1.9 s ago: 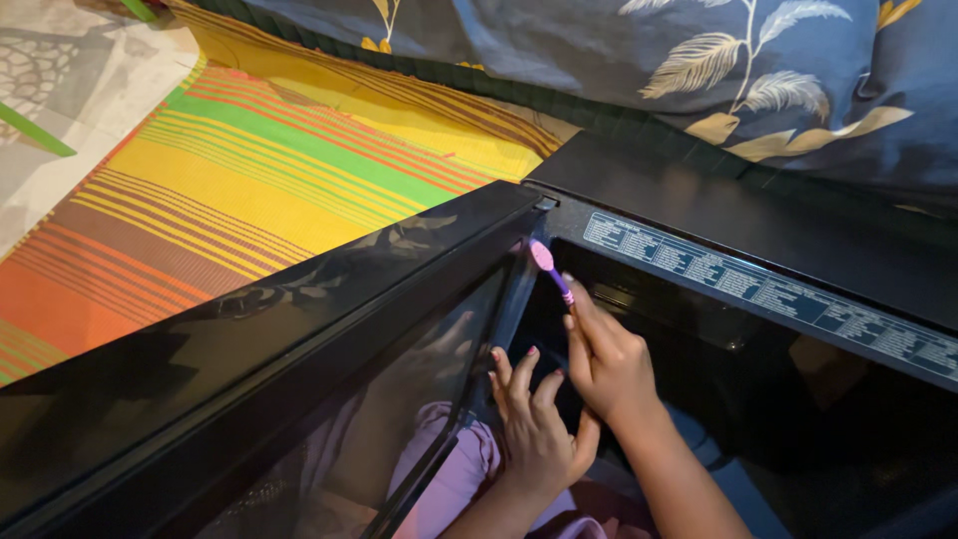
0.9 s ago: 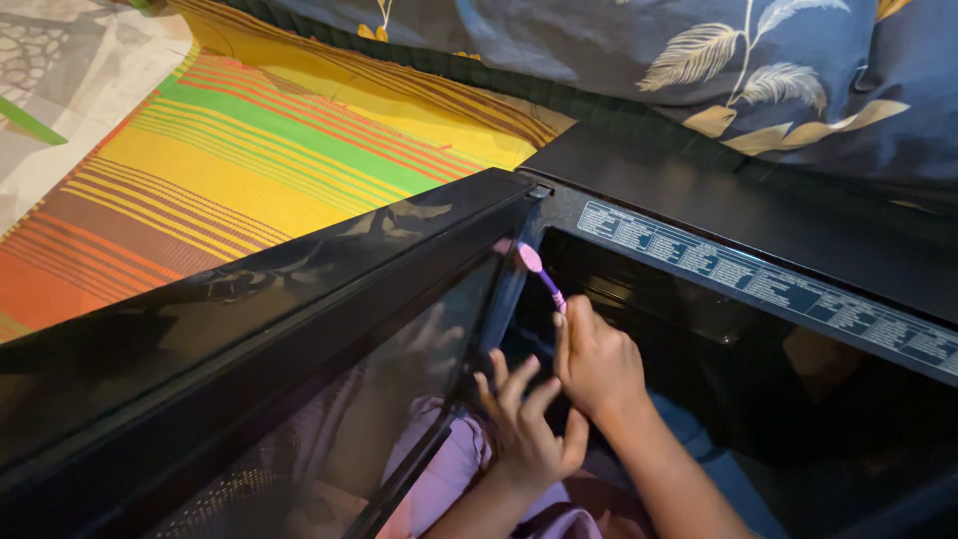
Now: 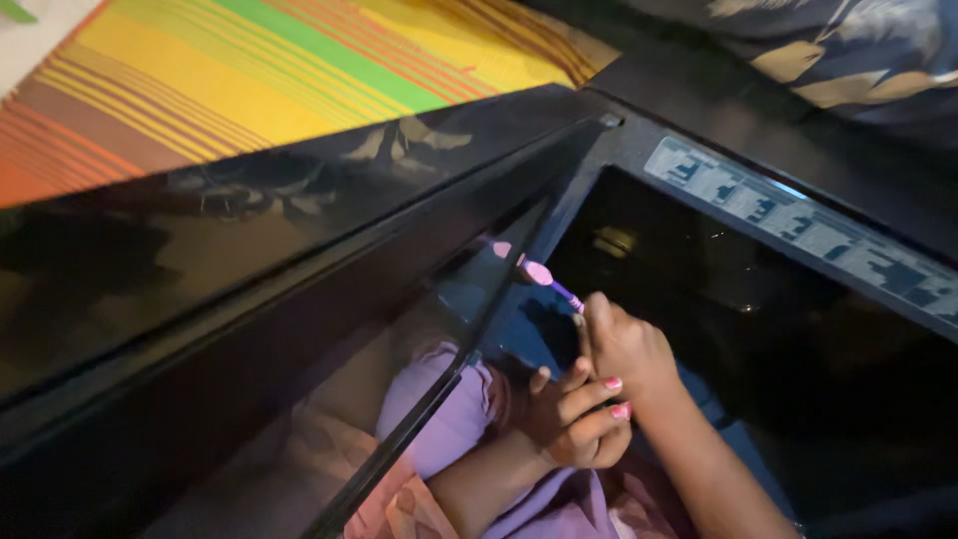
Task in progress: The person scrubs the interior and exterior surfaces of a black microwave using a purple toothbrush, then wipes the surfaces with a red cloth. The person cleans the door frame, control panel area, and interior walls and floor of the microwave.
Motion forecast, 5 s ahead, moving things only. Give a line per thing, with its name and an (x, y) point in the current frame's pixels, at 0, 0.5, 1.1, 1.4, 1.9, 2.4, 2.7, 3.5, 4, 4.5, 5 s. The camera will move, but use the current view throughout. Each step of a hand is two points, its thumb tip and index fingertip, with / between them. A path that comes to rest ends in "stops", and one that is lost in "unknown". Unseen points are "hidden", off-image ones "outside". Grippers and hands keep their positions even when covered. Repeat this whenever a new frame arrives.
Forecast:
purple and pink toothbrush: (573, 301) (554, 326) (573, 368) (536, 370) (517, 355) (520, 360) (523, 363) (522, 372) (528, 377) (566, 329) (602, 278)
left hand: (624, 410)/(619, 408) (652, 430)/(647, 424) (617, 412)/(584, 381) (659, 533)/(666, 528) (650, 416)/(641, 373) (662, 440)/(657, 384) (685, 460)/(679, 397) (689, 460)/(684, 403) (678, 493)/(709, 474) (588, 405)/(580, 388) (592, 384)/(587, 360)
right hand: (578, 322)/(595, 317) (576, 344)/(590, 340) (595, 420)/(668, 461) (557, 408)/(583, 437) (526, 384)/(547, 341) (551, 435)/(560, 395) (553, 442)/(557, 401) (561, 456)/(570, 417) (550, 438)/(558, 412) (596, 399)/(584, 340) (627, 340)/(613, 279)

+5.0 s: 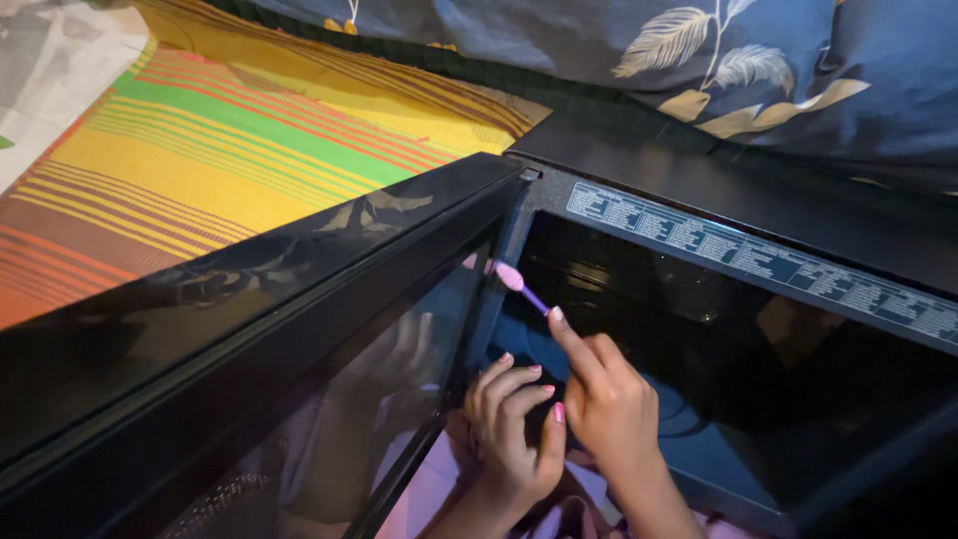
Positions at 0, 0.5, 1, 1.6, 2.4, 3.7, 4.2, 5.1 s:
purple and pink toothbrush: (546, 311) (560, 266) (571, 270) (556, 257) (581, 257) (616, 262) (690, 289) (800, 325)
left hand: (555, 408)/(545, 387) (551, 402)/(531, 372) (549, 400)/(525, 363) (559, 398)/(520, 361) (559, 401)/(527, 362) (562, 401)/(529, 361) (559, 406)/(533, 366) (658, 355)/(663, 322)
right hand: (579, 362)/(554, 312) (580, 325)/(568, 272) (592, 327)/(584, 275) (571, 315)/(568, 264) (605, 316)/(599, 257) (617, 323)/(625, 262) (691, 353)/(704, 293) (802, 387)/(823, 334)

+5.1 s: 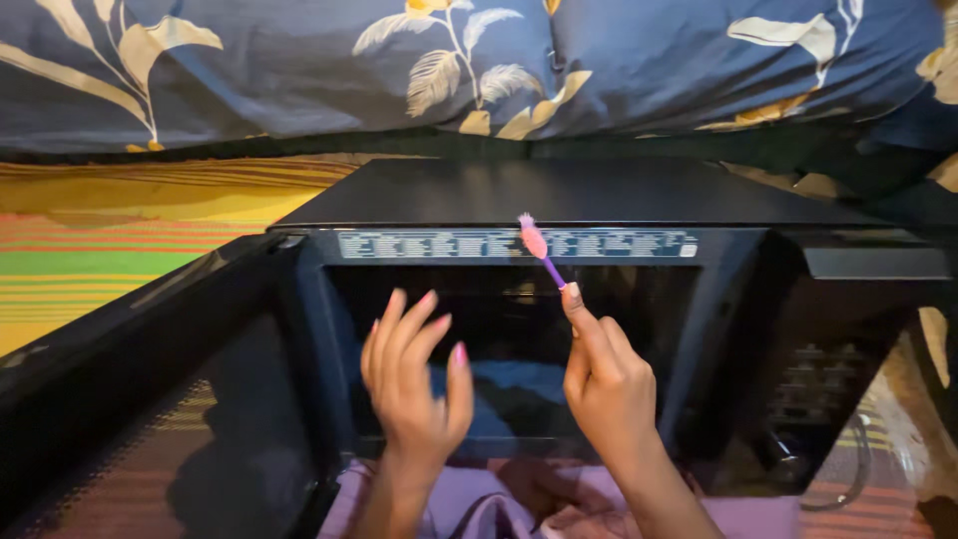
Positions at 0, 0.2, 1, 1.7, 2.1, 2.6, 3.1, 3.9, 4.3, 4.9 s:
purple and pink toothbrush: (561, 284) (592, 288) (708, 288) (703, 308) (691, 330) (701, 343) (696, 351) (674, 344) (681, 337) (683, 389)
left hand: (457, 348)/(441, 322) (532, 281)/(512, 228) (568, 256)/(553, 210) (568, 254)/(549, 211) stops
right hand: (583, 331)/(572, 287) (607, 340)/(601, 293) (689, 341)/(702, 305) (683, 353)/(700, 326) (671, 374)/(693, 344) (688, 408)/(708, 366) (683, 408)/(695, 369) (672, 398)/(684, 356) (690, 396)/(694, 345) (706, 453)/(698, 394)

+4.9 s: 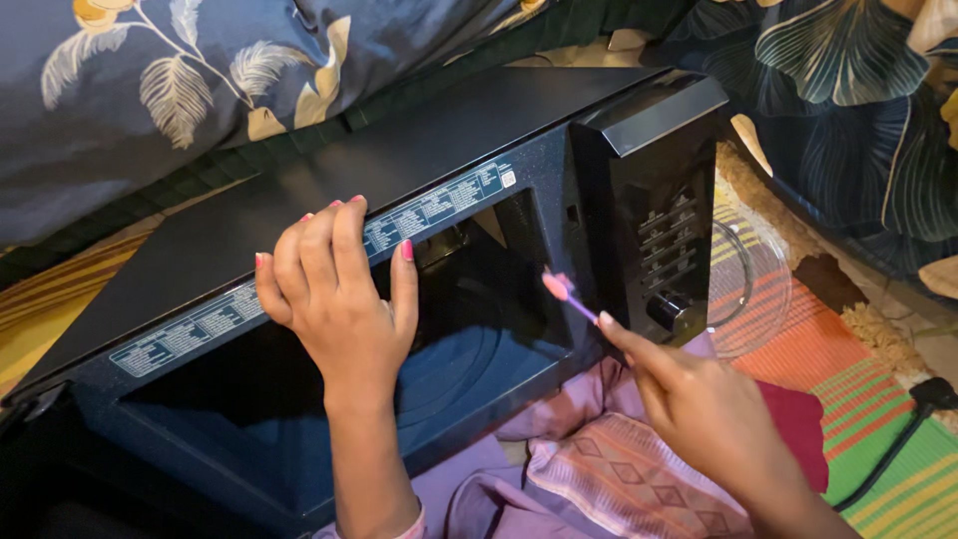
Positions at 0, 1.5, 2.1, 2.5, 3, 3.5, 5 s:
purple and pink toothbrush: (591, 316) (599, 352) (813, 326) (777, 351) stops
red cloth: (786, 427) (786, 427) (786, 427) (786, 427) (841, 389) (857, 436) (433, 350)
left hand: (405, 245)/(356, 203) (375, 257)/(319, 217) (380, 258)/(352, 210) (395, 256)/(358, 209) (399, 257)/(354, 211) (393, 271)/(333, 216) (416, 356)/(400, 332)
right hand: (633, 367)/(605, 315) (641, 397)/(620, 357) (794, 344)/(827, 310) (712, 391)/(732, 353) (774, 391)/(815, 353) (748, 311)/(750, 310) (488, 367)/(476, 330)

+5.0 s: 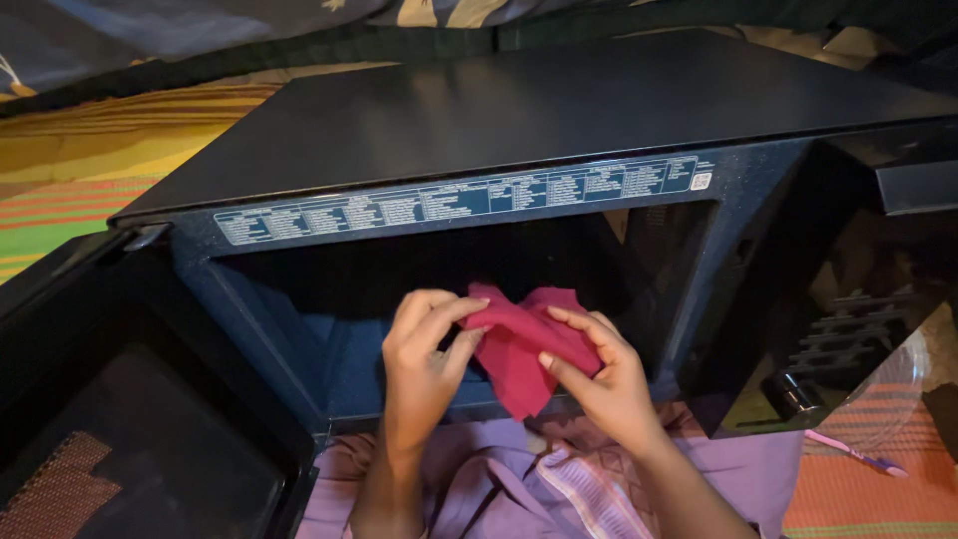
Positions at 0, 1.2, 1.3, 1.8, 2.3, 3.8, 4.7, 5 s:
red cloth: (528, 343) (540, 333) (535, 333) (531, 344) (531, 341) (572, 347) hidden (838, 165)
left hand: (484, 325)/(479, 297) (489, 311)/(501, 295) (486, 307)/(500, 289) (485, 313)/(502, 299) (502, 323)/(499, 285) (565, 416)/(560, 331) (634, 317)/(673, 252) (650, 198)/(640, 109)
right hand: (546, 361)/(548, 319) (556, 374)/(558, 317) (551, 382)/(553, 321) (559, 382)/(565, 298) (585, 332)/(559, 316) (559, 385)/(578, 324) (875, 222)/(902, 156) (693, 182)/(735, 153)

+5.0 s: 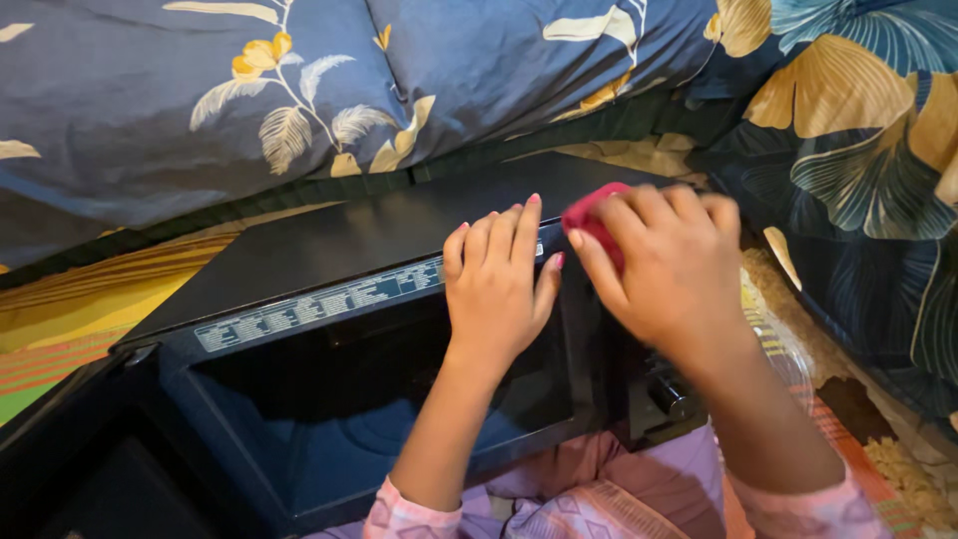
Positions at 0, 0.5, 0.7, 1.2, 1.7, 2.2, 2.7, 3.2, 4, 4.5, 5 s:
red cloth: (602, 219) (647, 196) (677, 189) (715, 220) (695, 254) (653, 279) (713, 292) (644, 363) (624, 367) (630, 318) (728, 256)
right hand: (580, 240)/(602, 217) (655, 195)/(651, 191) (694, 178)/(681, 173) (702, 239)/(751, 200) (672, 281)/(712, 236) (637, 306)/(668, 261) (696, 320)/(729, 275) (645, 394)/(633, 360) (629, 399)/(612, 368) (639, 342)/(616, 313) (731, 289)/(730, 241)

